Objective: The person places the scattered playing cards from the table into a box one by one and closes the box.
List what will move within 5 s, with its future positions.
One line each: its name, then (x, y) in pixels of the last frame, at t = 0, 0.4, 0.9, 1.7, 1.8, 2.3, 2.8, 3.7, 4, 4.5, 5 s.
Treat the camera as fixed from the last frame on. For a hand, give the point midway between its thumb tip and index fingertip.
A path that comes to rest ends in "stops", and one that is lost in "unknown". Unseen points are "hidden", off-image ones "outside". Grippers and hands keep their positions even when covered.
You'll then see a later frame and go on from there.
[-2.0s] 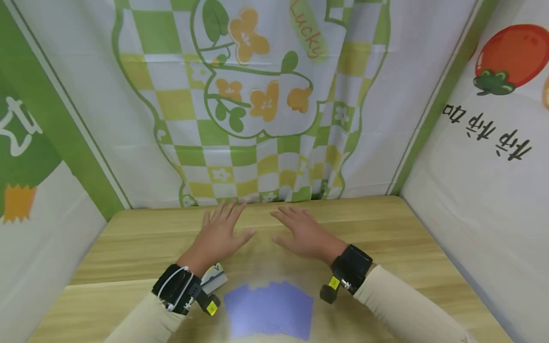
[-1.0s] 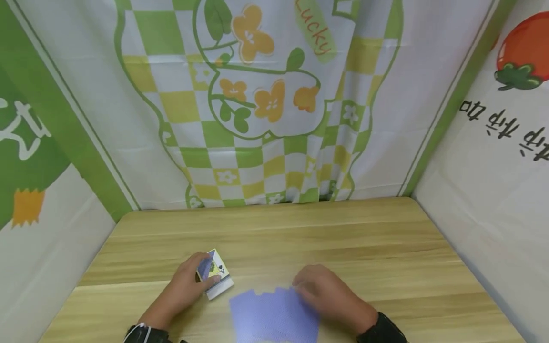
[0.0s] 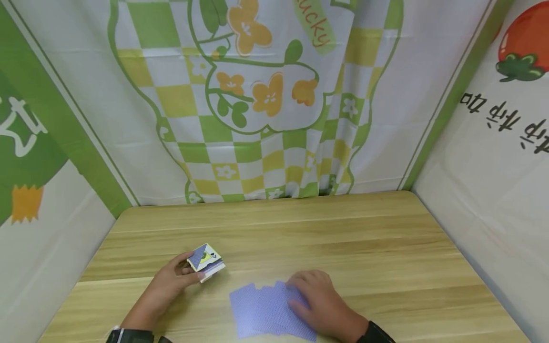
playing card box: (205, 260) (201, 261) (205, 263) (213, 268) (215, 269) (220, 264) (221, 257) stops
blue-backed playing card: (300, 313) (300, 313) (300, 313) (300, 308) (300, 308) (300, 314) (313, 310) (279, 272) (270, 272) (249, 288) (244, 289)
left hand: (193, 260) (188, 258) (197, 256) (209, 267) (212, 268) (216, 266) (217, 260) (221, 261) stops
right hand: (279, 291) (280, 290) (275, 291) (280, 299) (280, 298) (279, 301) (294, 292) (277, 267) (271, 277) (255, 290) (249, 289)

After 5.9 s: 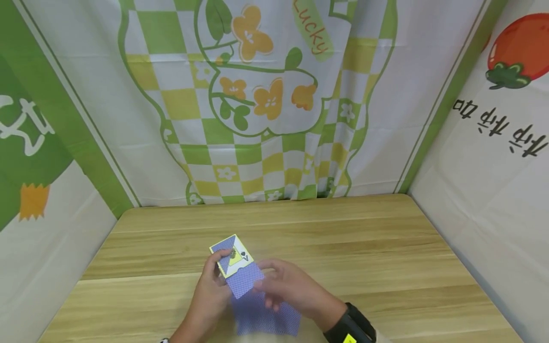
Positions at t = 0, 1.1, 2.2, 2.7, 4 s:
right hand: (248, 273) (258, 272) (276, 289) (265, 304) (268, 306)

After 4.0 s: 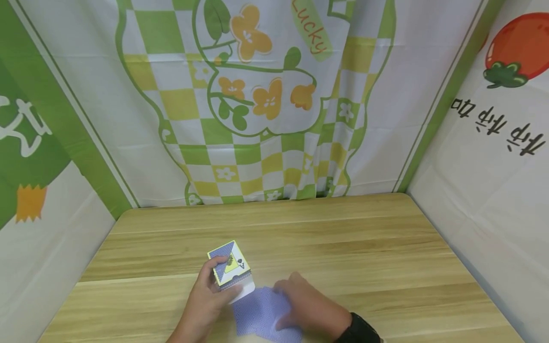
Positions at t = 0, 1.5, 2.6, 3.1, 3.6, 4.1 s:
blue-backed playing card: (284, 314) (298, 288) (271, 287) (259, 299) (255, 297) (250, 288)
right hand: (268, 306) (284, 266) (269, 288) (263, 300) (256, 296) (253, 290)

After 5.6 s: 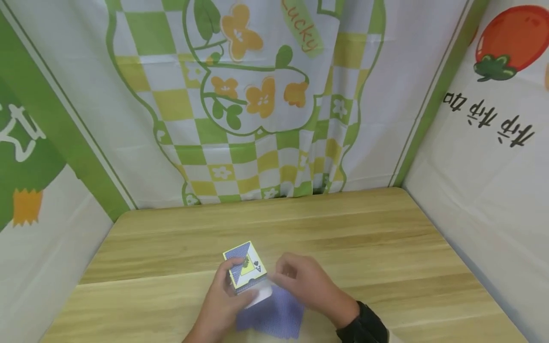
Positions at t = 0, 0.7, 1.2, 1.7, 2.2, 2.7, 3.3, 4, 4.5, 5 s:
blue-backed playing card: (287, 312) (287, 310) (290, 309) (289, 311) (289, 311) (291, 297) (297, 277) (291, 260) (272, 275) (260, 302)
right hand: (267, 274) (279, 303) (281, 304) (283, 305) (283, 305) (282, 297) (285, 275) (281, 252) (269, 274) (260, 299)

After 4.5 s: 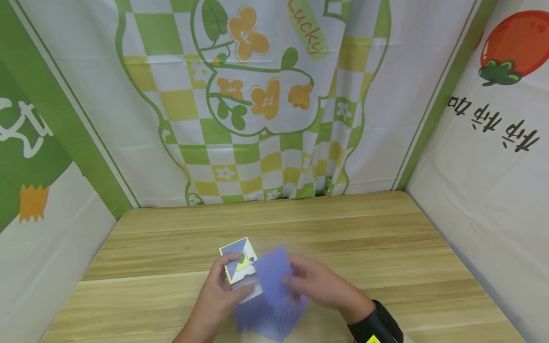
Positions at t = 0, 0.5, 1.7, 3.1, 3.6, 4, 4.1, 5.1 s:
blue-backed playing card: (274, 275) (262, 302) (252, 284) hidden hidden hidden hidden hidden
right hand: (272, 274) (262, 299) (257, 290) (267, 280) (267, 282) (266, 293) (265, 294) (257, 315)

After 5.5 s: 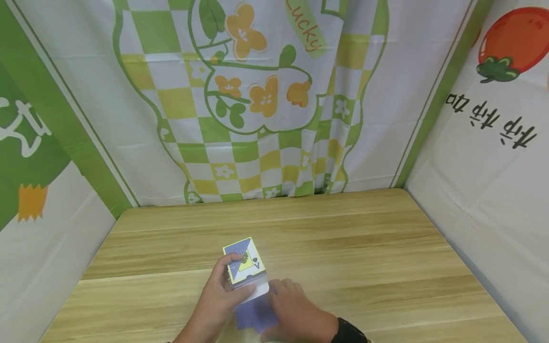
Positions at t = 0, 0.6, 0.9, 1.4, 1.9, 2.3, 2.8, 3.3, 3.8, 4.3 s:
blue-backed playing card: hidden hidden hidden (300, 309) (313, 314) (336, 309) (357, 306) stops
right hand: (256, 315) (259, 322) (259, 322) (259, 320) (261, 304) (260, 302) (297, 313) (288, 303) (286, 304) (289, 297)

